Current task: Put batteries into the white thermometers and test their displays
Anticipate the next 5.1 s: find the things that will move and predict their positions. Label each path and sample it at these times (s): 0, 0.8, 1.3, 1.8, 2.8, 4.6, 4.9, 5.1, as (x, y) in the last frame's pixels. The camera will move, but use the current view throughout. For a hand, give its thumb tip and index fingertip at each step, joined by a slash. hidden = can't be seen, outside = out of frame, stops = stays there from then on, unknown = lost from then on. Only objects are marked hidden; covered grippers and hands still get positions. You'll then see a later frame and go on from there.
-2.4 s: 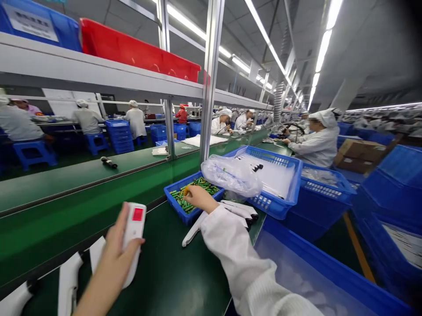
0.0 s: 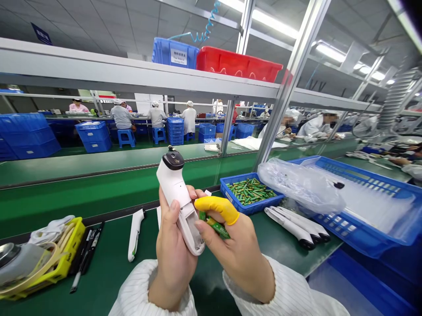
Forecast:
white thermometer: (179, 202) (171, 202) (167, 201) (170, 197) (215, 219) hidden (205, 223) (205, 223)
white thermometer: (289, 227) (289, 227) (289, 227) (289, 227) (283, 220) hidden (199, 193) (163, 193)
pair of green batteries: (216, 226) (197, 234) (189, 232) (186, 225) hidden hidden hidden hidden
left hand: (177, 196)/(180, 186) (160, 194)/(179, 194) (157, 196)/(172, 191) (162, 191)/(181, 195) (220, 227)/(212, 207) unknown
right hand: (199, 222)/(195, 207) (207, 248)/(192, 241) (202, 241)/(203, 244) (191, 250)/(188, 250) (287, 228)/(288, 213) unknown

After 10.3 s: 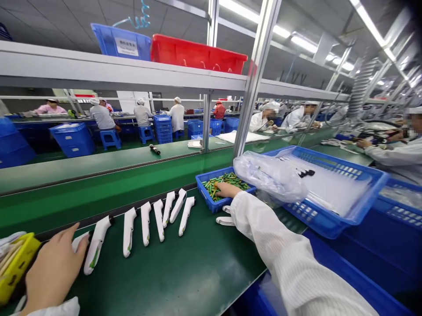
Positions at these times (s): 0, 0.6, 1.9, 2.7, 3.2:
white thermometer: (74, 247) (71, 261) stops
white thermometer: (226, 221) (239, 227) outside (26, 232) (76, 217)
pair of green batteries: hidden (223, 178) (149, 240) (128, 246) (130, 242)
left hand: (100, 231)/(92, 228) (241, 238)/(240, 228) (43, 225)/(82, 206) (39, 218)/(93, 211) (82, 216)/(119, 216)
right hand: (214, 193)/(214, 189) (217, 180)/(217, 180) (98, 260)/(107, 261) (118, 257)/(109, 242) (105, 266)/(127, 263)

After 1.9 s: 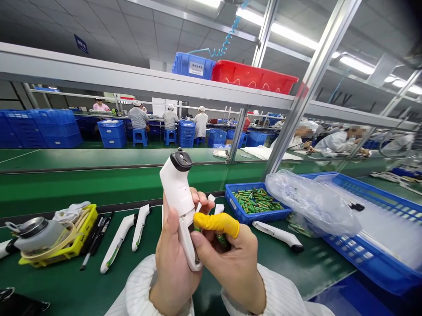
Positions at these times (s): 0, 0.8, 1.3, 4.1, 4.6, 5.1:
white thermometer: (181, 209) (182, 201) (196, 200) (145, 234) stops
white thermometer: (278, 234) (278, 234) (278, 234) (278, 234) (264, 230) (255, 237)
pair of green batteries: (212, 233) (204, 233) (200, 231) (145, 248) stops
left hand: (170, 200)/(187, 192) (164, 195)/(194, 198) (187, 200)/(210, 206) unknown
right hand: (190, 238)/(191, 241) (211, 239)/(209, 225) (190, 244)/(202, 248) (246, 202)/(248, 201) (248, 198)/(251, 197) (249, 195)/(250, 196)

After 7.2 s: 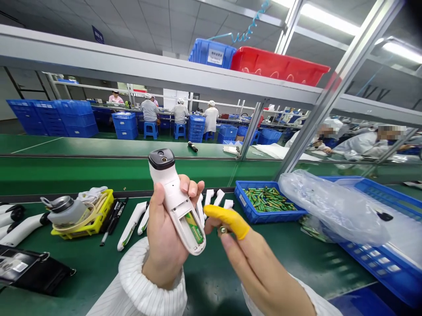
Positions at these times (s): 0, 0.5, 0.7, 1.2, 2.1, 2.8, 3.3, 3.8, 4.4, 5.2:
white thermometer: (228, 205) (228, 205) (228, 205) (228, 205) (228, 205) (226, 198) (202, 223) (201, 219) (201, 222) (199, 222)
white thermometer: (175, 201) (178, 199) (179, 200) (186, 200) (243, 226) stops
white thermometer: hidden hidden hidden hidden (176, 210) (173, 215) (178, 231) stops
pair of green batteries: (206, 229) (196, 226) (204, 226) (198, 230) hidden hidden (247, 238) stops
left hand: (158, 176)/(184, 191) (160, 177)/(184, 187) (162, 178)/(183, 188) (174, 184)/(196, 193) (175, 225)/(178, 218) (182, 216)/(177, 201) (184, 217)/(189, 223) (186, 220)/(178, 205) (188, 222)/(174, 204) (187, 221)/(174, 204)
right hand: (224, 236)/(206, 225) (235, 222)/(225, 216) (226, 224)/(226, 221) (191, 249)/(201, 234) (248, 239)/(247, 238) (224, 206)/(221, 202) (202, 216)/(199, 225) (197, 221)/(192, 222) (199, 225)/(193, 221) (200, 223)/(193, 228)

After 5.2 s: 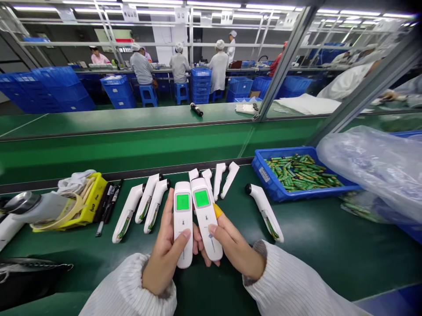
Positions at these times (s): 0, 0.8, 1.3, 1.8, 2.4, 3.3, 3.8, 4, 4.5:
white thermometer: (206, 219) (208, 217) (195, 220) (193, 225) (205, 228) (273, 224) (327, 230) (320, 216) (342, 238)
white thermometer: (265, 211) (265, 211) (265, 211) (265, 211) (265, 211) (265, 211) (265, 211) (265, 211) (274, 215)
white thermometer: (183, 224) (185, 223) (174, 218) (173, 222) (184, 226) (179, 227) (179, 227) (180, 224) (166, 160)
left hand: (188, 221)/(171, 192) (185, 220)/(171, 193) (184, 221)/(157, 188) (186, 222)/(157, 190) (182, 223)/(169, 192) (174, 225)/(164, 192) (173, 224)/(163, 190) (175, 223)/(165, 191) (174, 153)/(168, 145)
right hand: (207, 221)/(199, 224) (207, 219)/(198, 215) (198, 229)/(193, 241) (190, 242)/(191, 250) (187, 258)/(179, 236) (257, 244)/(256, 237) (331, 240)/(333, 247) (299, 225)/(303, 214) (280, 218)/(273, 215)

